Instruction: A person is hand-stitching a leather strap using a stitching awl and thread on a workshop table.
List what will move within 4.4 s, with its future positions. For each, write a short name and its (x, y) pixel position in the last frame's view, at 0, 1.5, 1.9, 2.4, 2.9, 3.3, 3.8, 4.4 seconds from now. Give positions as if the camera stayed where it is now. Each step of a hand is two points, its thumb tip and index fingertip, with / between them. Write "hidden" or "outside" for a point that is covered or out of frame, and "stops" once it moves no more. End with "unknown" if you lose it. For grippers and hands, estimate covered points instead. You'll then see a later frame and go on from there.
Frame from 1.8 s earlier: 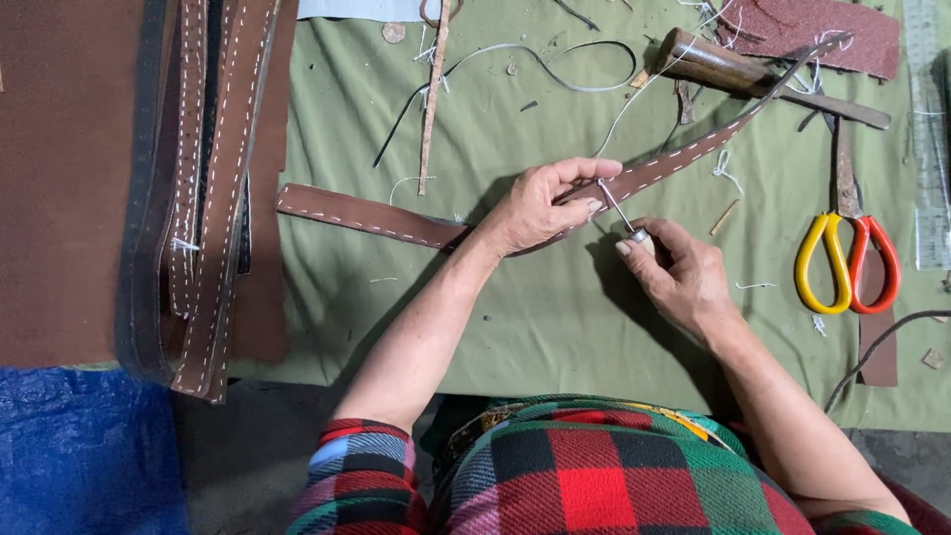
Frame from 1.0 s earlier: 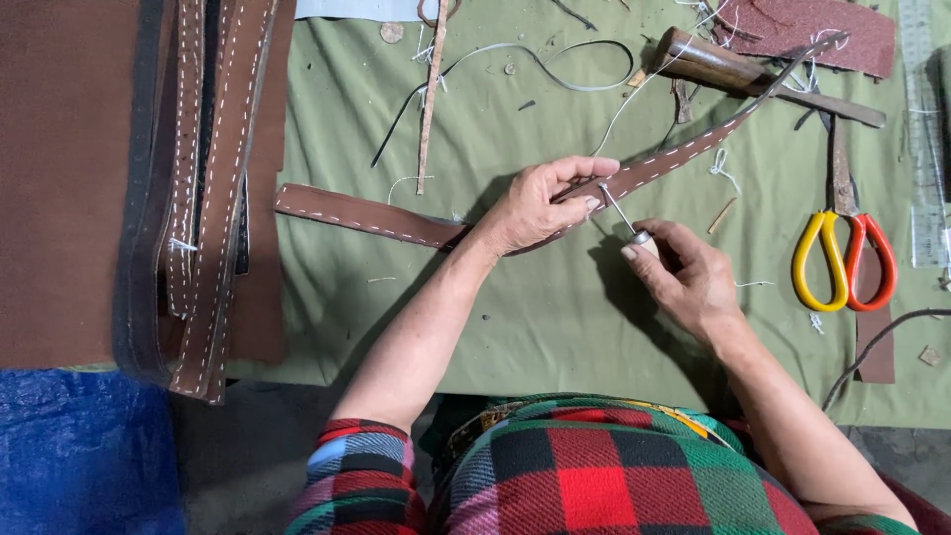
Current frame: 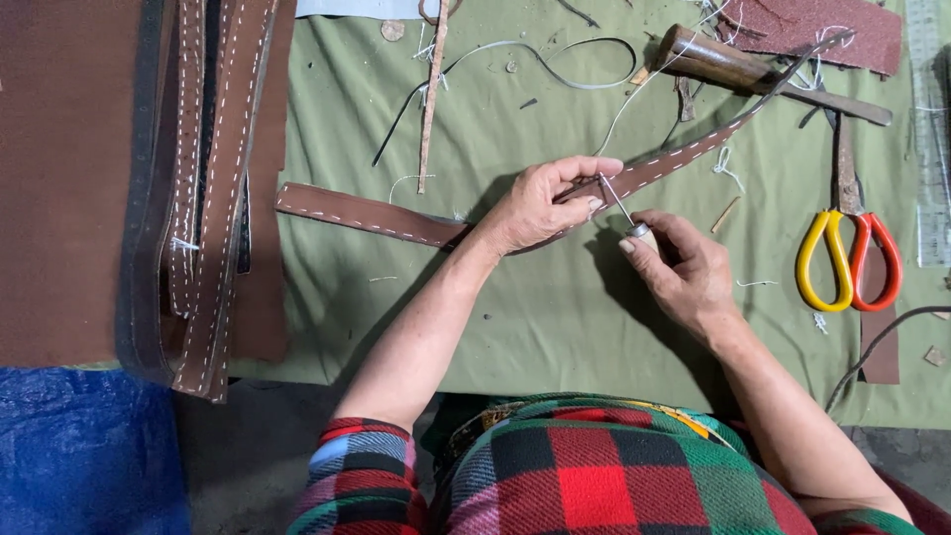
wooden-handled stitching awl: (640, 230) (717, 233) (691, 238) (665, 236) stops
long white sewing thread: (626, 104) (626, 104) (626, 104) (626, 104) (626, 104) (626, 104) (626, 104) (648, 103)
right hand: (623, 245)/(635, 221) (721, 249)/(710, 227) (690, 258)/(690, 229) (664, 254)/(666, 227) (663, 250)/(665, 225) stops

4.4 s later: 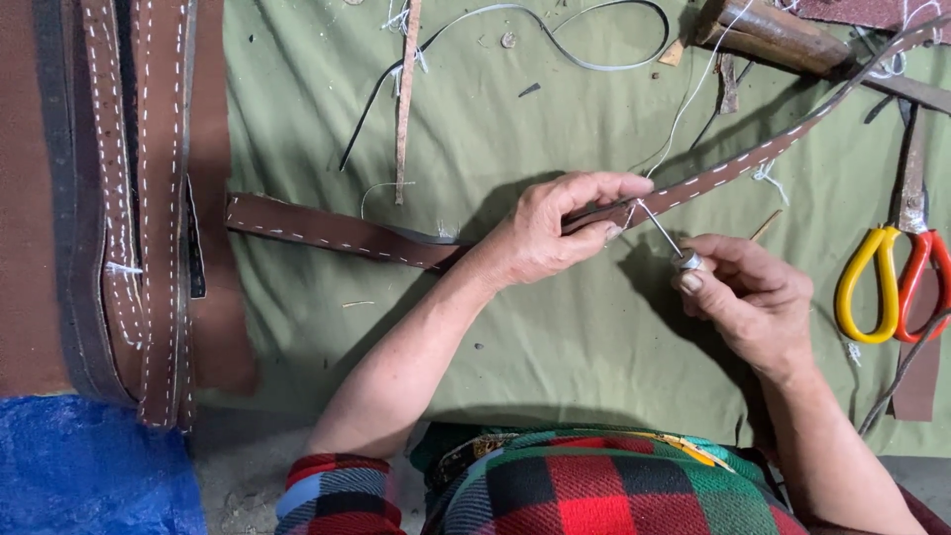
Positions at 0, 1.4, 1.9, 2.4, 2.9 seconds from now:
brown leather strap with white stitching: (618, 213) (622, 221) (616, 219) (612, 224) (616, 236)
wooden-handled stitching awl: (688, 262) (731, 182) (669, 234) (678, 229) (713, 280)
long white sewing thread: (682, 111) (693, 113) (665, 103) (661, 114) (670, 123)
left hand: (612, 227)/(642, 189) (610, 233)/(635, 179) (608, 235)/(636, 175) (608, 234)/(634, 178) (606, 245)/(622, 217)
right hand: (685, 282)/(687, 246) (669, 201)/(698, 176) (643, 243)/(660, 221) (658, 224)/(660, 216) (681, 279)/(681, 268)

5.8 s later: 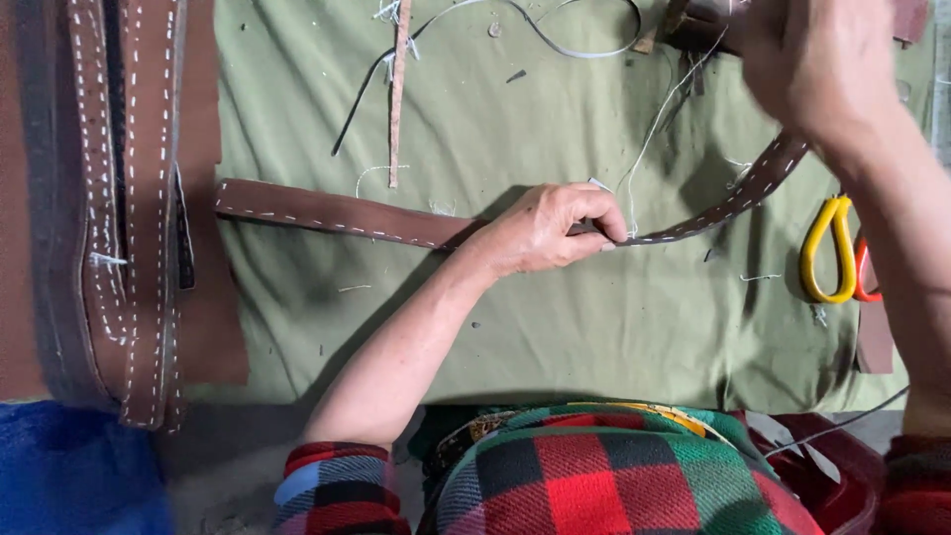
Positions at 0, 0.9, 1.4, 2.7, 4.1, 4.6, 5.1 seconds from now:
wooden-handled stitching awl: hidden (657, 102) (723, 17) (657, 171) hidden hidden hidden
long white sewing thread: (657, 119) (677, 49) (655, 180) (635, 94) hidden hidden (700, 144)
left hand: (611, 246)/(617, 239) (607, 244)/(617, 243) (605, 248)/(617, 249) (602, 247)/(612, 249) (607, 251)/(615, 249) (615, 254)/(618, 252) (615, 242)/(623, 220)
right hand: outside/(779, 23) (610, 143)/(624, 130) (660, 32)/(674, 59) (646, 207)/(666, 195) unknown

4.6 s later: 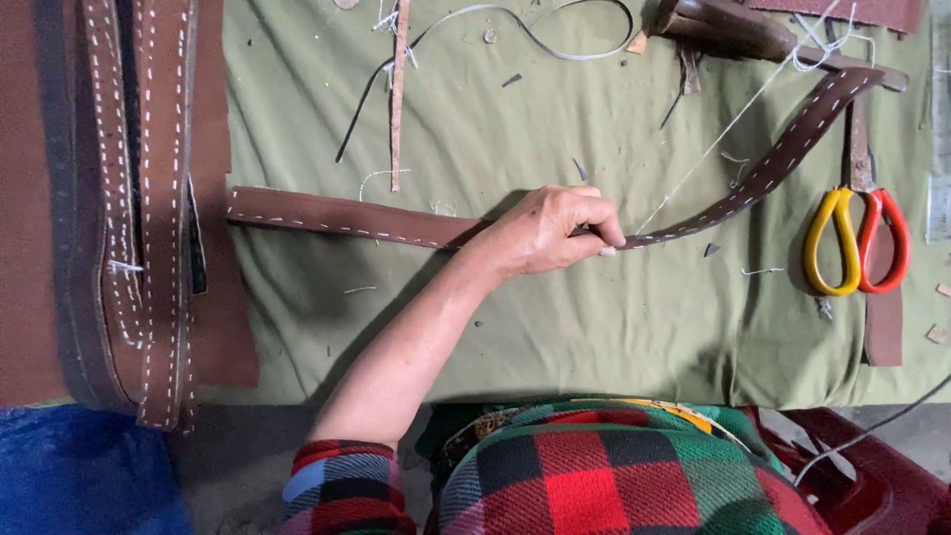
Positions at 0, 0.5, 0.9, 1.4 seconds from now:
wooden-handled stitching awl: hidden hidden (683, 297) (661, 293)
left hand: (612, 252)/(615, 249) (612, 239)/(619, 218) stops

